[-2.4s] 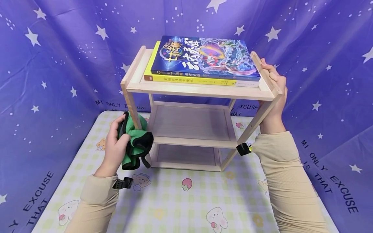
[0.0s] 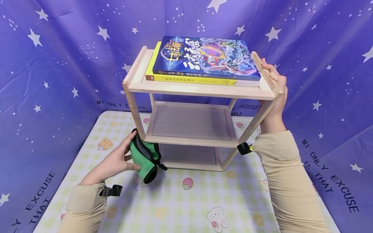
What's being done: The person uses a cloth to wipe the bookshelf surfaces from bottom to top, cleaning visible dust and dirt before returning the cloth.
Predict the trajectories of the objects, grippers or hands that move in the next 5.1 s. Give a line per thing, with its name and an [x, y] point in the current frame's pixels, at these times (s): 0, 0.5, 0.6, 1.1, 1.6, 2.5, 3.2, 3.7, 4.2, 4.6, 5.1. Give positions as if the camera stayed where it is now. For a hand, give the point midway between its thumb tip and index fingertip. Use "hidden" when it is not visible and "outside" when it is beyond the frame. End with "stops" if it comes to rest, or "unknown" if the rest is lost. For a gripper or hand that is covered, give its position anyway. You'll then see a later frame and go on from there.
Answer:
green cloth with black trim: [145, 157] [149, 153] [149, 153] [149, 150] [149, 148] [149, 149] [151, 152] [151, 155] [153, 158] [154, 162] [154, 162]
left hand: [142, 148] [146, 145] [146, 145] [146, 146] [148, 146] [151, 143] [153, 148] [154, 150] [155, 152] [157, 157] [157, 157]

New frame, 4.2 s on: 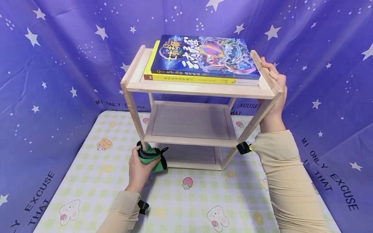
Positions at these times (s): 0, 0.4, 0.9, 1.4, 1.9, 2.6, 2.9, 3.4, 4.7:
green cloth with black trim: [152, 158] [154, 162] [154, 162] [153, 162] [153, 163] [153, 164] [153, 164] [152, 161] [146, 148]
left hand: [154, 152] [156, 157] [156, 157] [154, 157] [154, 156] [156, 158] [156, 159] [154, 157] [150, 144]

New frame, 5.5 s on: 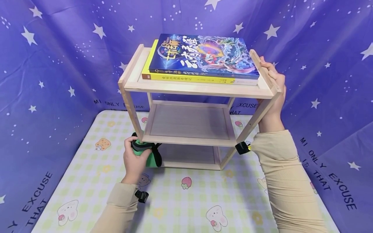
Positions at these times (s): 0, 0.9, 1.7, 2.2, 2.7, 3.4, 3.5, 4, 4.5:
green cloth with black trim: [147, 152] [145, 157] [149, 153] [151, 157] [151, 159] [151, 162] stops
left hand: [148, 144] [150, 146] [150, 146] [151, 150] [152, 152] [153, 156] stops

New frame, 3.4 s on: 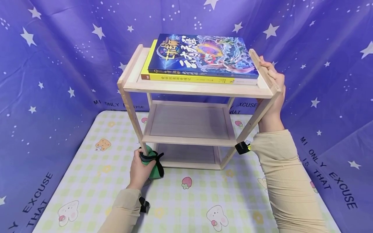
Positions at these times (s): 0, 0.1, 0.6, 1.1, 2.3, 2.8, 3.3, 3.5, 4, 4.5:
green cloth with black trim: [152, 162] [151, 163] [151, 163] [150, 165] [150, 164] [151, 164] [150, 164] [150, 164] [148, 160] [145, 159]

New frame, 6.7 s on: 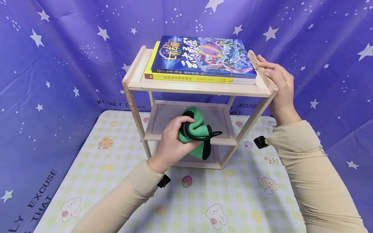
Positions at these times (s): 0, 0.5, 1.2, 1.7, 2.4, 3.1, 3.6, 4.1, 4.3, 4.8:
green cloth with black trim: [195, 131] [216, 124] [246, 122] [255, 122] [258, 122] [248, 133] [243, 136] stops
left hand: [202, 131] [223, 123] [249, 104] [260, 99] [264, 105] [256, 121] [253, 125] stops

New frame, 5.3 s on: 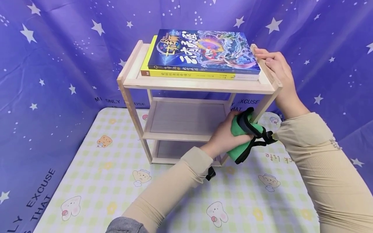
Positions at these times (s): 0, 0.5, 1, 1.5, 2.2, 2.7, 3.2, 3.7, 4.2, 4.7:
green cloth with black trim: [245, 135] [248, 133] [247, 132] [251, 125] [259, 121] [263, 120] [261, 120] [257, 121] [251, 127] [247, 134]
left hand: [254, 124] [255, 125] [254, 124] [257, 116] [265, 104] [269, 95] [271, 96] [269, 101] [262, 114] [258, 124]

